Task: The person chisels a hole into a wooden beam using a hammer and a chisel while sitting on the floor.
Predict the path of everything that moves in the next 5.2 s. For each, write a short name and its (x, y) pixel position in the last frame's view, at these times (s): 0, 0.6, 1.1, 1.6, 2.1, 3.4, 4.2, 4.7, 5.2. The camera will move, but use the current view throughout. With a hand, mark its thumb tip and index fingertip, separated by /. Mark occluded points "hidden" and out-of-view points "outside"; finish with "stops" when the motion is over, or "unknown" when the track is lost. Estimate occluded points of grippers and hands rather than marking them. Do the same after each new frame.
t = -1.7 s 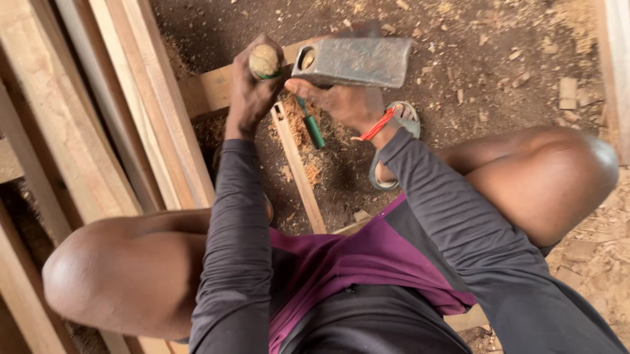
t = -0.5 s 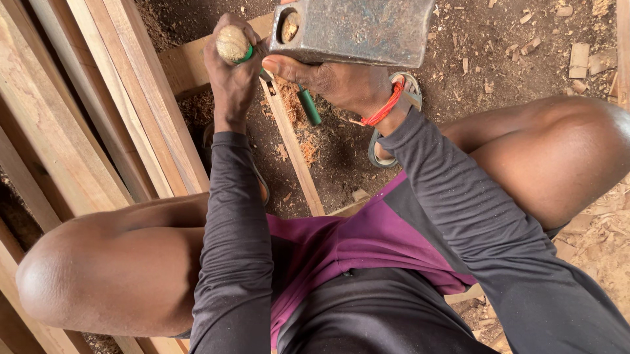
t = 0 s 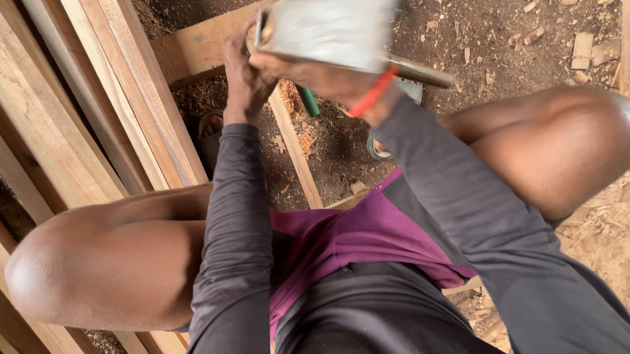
steel adze-style hammer: (330, 35) (306, 19) (296, 22) (294, 41) (384, 33) (393, 37) (379, 43) (374, 42) (372, 45)
chisel with bright green handle: (251, 43) hidden hidden hidden (210, 49) (246, 116) stops
chisel with dark green handle: (306, 96) (306, 96) (306, 96) (306, 96) (306, 96) (286, 65) (182, 3) (240, 16) (251, 21)
left hand: (283, 46)/(250, 20) (267, 43)/(244, 19) (251, 43)/(252, 32) (251, 56)/(264, 47) (235, 33)/(218, 21) (307, 107)/(308, 99) outside (285, 18)/(265, 16) (294, 27)/(279, 17)
right hand: (260, 71)/(261, 25) (249, 59)/(249, 12) (245, 54)/(257, 33) (255, 82)/(257, 47) (344, 24)/outside (352, 30)/(359, 5) (334, 42)/(343, 14) (326, 45)/(334, 17) (325, 47)/(334, 20)

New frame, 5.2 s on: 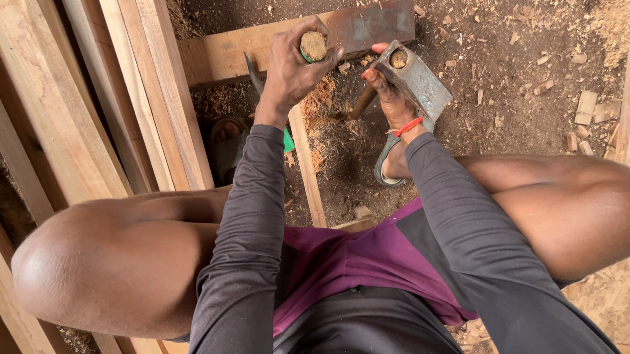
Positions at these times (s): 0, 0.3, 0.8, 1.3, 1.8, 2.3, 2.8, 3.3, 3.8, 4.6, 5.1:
steel adze-style hammer: (411, 81) (407, 80) (364, 62) (384, 57) (395, 39) (323, 75) (403, 65) (399, 69) (348, 61) (359, 47) (363, 43)
chisel with dark green handle: (312, 50) (312, 61) (310, 62) (309, 64) (302, 65) (296, 57) (287, 47) (286, 66) (284, 65) (281, 62) (279, 64)
left hand: (341, 54)/(328, 43) (337, 63)/(328, 54) (308, 88)/(299, 57) (329, 69)/(317, 41) (324, 75)/(313, 50) (298, 90)/(296, 80) (307, 49)/(294, 31) (310, 58)/(296, 60) (320, 68)/(298, 46) (304, 57)/(289, 57) (303, 59)/(290, 60)
right hand: (367, 77)/(376, 50) (363, 77)/(372, 42) (306, 96)/(318, 44) (314, 78)/(332, 24) (310, 69)/(334, 12) (290, 109)/(299, 81) (340, 79)/(349, 51) (326, 86)/(341, 39) (285, 91)/(298, 31) (287, 84)/(302, 21) (283, 86)/(293, 24)

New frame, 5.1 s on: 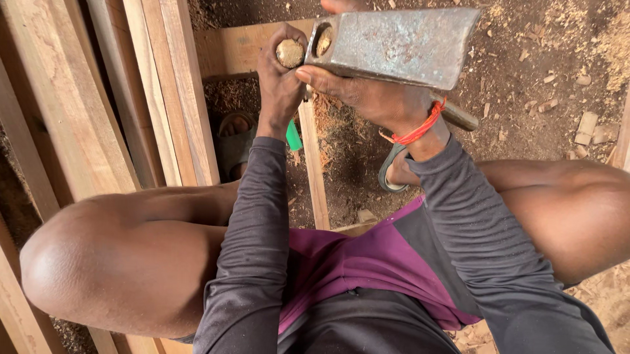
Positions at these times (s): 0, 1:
steel adze-style hammer: (392, 46) (399, 65)
chisel with dark green handle: (290, 56) (320, 67)
left hand: (319, 53)/(303, 53) (332, 75)/(332, 59)
right hand: (305, 85)/(320, 21) (342, 97)/(352, 49)

